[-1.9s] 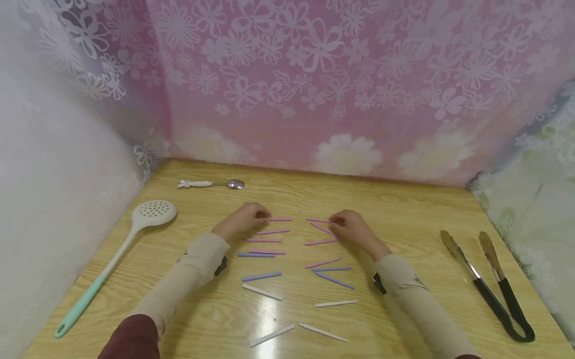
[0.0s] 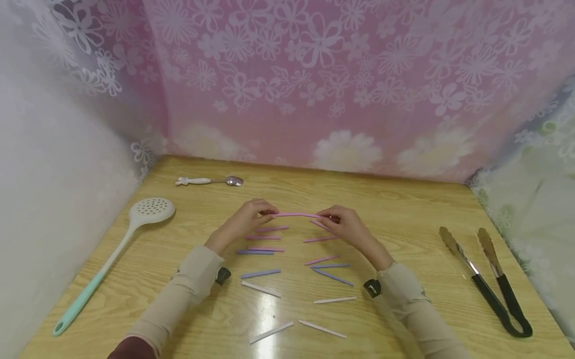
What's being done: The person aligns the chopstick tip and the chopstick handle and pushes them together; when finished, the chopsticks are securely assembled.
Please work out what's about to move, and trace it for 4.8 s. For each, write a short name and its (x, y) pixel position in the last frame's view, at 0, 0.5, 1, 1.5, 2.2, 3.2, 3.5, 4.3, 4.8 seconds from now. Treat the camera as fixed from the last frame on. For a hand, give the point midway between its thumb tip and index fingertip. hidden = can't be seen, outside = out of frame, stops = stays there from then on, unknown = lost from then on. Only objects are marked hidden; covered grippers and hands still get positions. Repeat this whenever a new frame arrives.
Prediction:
left hand: (283, 216) (287, 217) (286, 212) (287, 207) (284, 210) (283, 212) (278, 212) (276, 229) (279, 225)
right hand: (323, 219) (318, 222) (317, 218) (321, 212) (323, 215) (324, 217) (327, 220) (331, 229) (326, 225)

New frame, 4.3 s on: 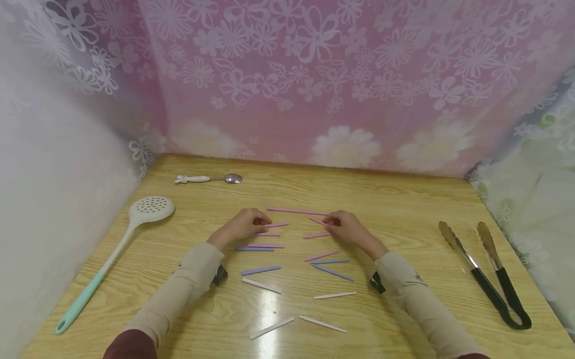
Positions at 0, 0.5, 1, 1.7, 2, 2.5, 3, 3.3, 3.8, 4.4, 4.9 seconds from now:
pink chopstick handle: (271, 225) (274, 222) (279, 219) (281, 221) (282, 218) (282, 214) (282, 211) (281, 212) (282, 218) stops
pink chopstick tip: (324, 225) (320, 221) (312, 221) (311, 222) (311, 220) (310, 216) (313, 212) (313, 215) (313, 220) stops
left hand: (276, 226) (278, 222) (282, 219) (286, 221) (286, 219) (286, 214) (284, 210) (281, 212) stops
right hand: (330, 225) (325, 222) (319, 222) (316, 223) (316, 221) (317, 216) (325, 214) (325, 217) stops

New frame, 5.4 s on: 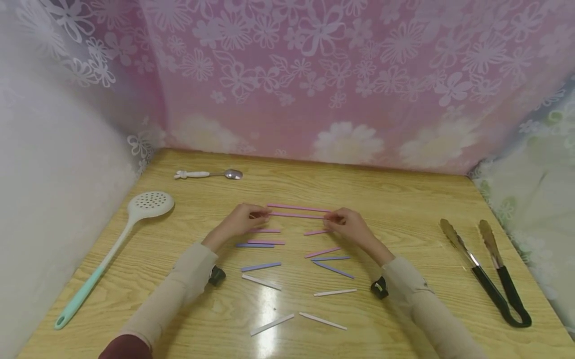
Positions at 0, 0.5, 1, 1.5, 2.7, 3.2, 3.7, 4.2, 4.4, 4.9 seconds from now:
pink chopstick handle: (263, 231) (263, 231) (265, 231) (267, 229) (278, 225) (280, 226) (283, 225) stops
pink chopstick tip: (320, 233) (320, 233) (321, 232) (321, 231) (311, 226) stops
left hand: (275, 216) (272, 227) (273, 230) (275, 230) (286, 225) (287, 226) (289, 225) stops
right hand: (330, 221) (330, 228) (330, 231) (330, 231) (320, 226) (318, 227) (317, 228) stops

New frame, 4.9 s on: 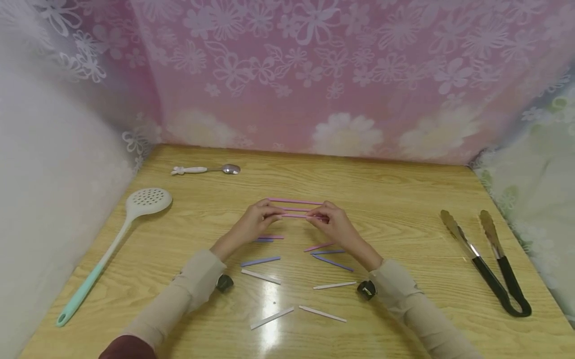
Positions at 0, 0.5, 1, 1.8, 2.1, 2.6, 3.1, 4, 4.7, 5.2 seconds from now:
pink chopstick tip: (322, 246) (322, 246) (322, 246) (322, 246) (322, 246) (322, 246) (322, 246) (322, 247) (322, 247) (318, 234)
left hand: (289, 216) (288, 215) (278, 217) (280, 217) (280, 217) (280, 217) (277, 215) (268, 235) (269, 234) (279, 231)
right hand: (314, 218) (318, 217) (323, 221) (322, 219) (322, 220) (322, 220) (325, 218) (330, 243) (330, 245) (327, 235)

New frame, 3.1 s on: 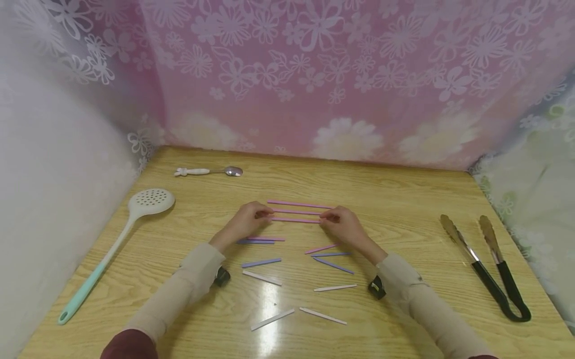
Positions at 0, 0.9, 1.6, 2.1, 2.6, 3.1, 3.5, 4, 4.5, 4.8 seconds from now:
pink chopstick handle: (267, 239) (267, 239) (267, 237) (277, 232) (281, 230) (283, 233) (284, 232) (283, 231) stops
pink chopstick tip: (323, 248) (323, 249) (323, 249) (320, 236) (315, 231) stops
left hand: (279, 217) (270, 236) (270, 236) (280, 232) (284, 231) (288, 233) (289, 232) (288, 231) stops
right hand: (326, 220) (330, 245) (331, 247) (328, 237) (325, 232) (321, 234) (322, 234) (318, 233) stops

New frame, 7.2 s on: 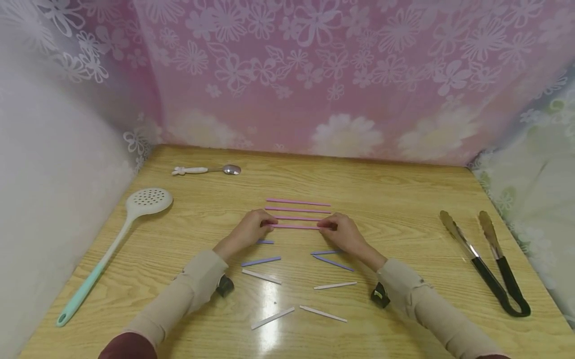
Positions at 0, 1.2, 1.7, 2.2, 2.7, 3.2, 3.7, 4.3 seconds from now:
blue chopstick handle: (264, 242) (264, 242) (259, 244) (267, 241) (278, 240) (280, 242) (284, 241) (286, 241)
blue chopstick tip: (330, 252) (330, 252) (328, 252) (323, 246) (313, 244) stops
left hand: (281, 226) (265, 240) (267, 243) (276, 241) (287, 240) (288, 242) stops
right hand: (325, 228) (335, 248) (335, 252) (329, 246) (320, 246) stops

